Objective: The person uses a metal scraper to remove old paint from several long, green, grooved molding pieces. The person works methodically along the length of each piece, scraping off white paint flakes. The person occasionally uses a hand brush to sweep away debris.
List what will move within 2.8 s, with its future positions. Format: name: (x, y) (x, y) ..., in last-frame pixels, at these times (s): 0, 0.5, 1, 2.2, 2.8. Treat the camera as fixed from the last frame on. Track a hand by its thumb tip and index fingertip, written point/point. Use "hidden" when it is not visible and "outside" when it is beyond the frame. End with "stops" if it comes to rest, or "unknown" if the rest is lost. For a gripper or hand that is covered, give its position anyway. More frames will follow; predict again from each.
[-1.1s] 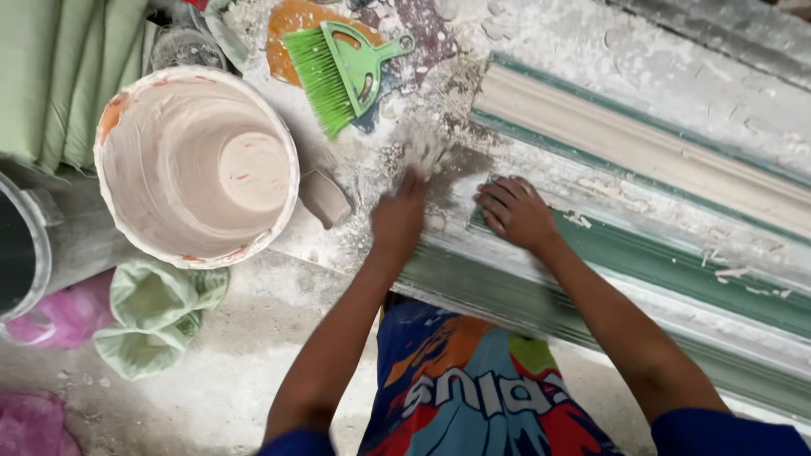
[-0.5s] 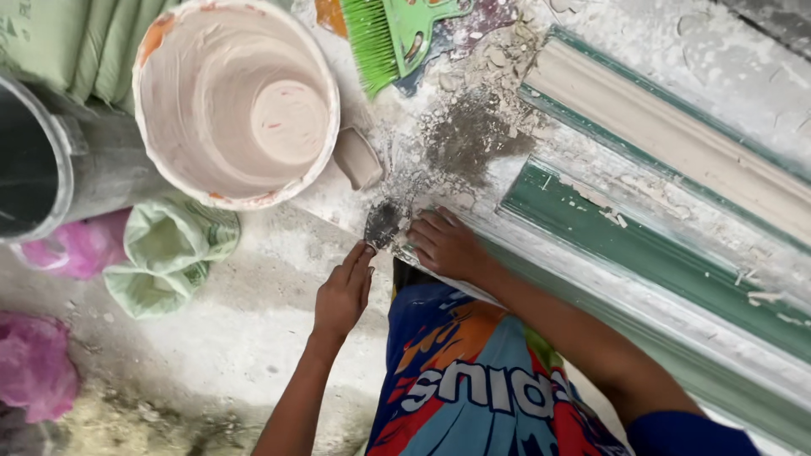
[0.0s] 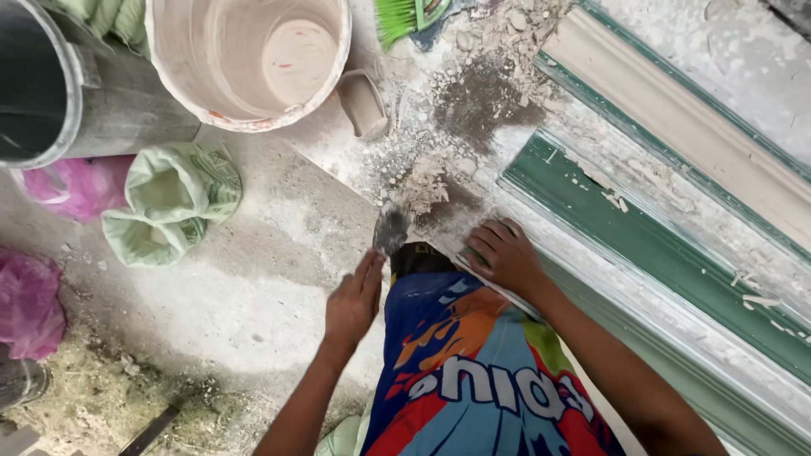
metal scraper: (389, 233) (432, 169) (438, 180) (451, 241) (521, 294)
long olive-green grooved molding: (653, 357) (660, 370) (653, 354) (659, 327) (716, 345)
left hand: (379, 278)/(383, 258) (411, 212)/(423, 190) (400, 215)/(415, 206) (411, 246)/(420, 247) (486, 303)/(489, 281)
right hand: (463, 254)/(468, 241) (470, 257)/(473, 244) (485, 262)/(484, 243) (493, 223)/(507, 208) (510, 217)/(512, 202)

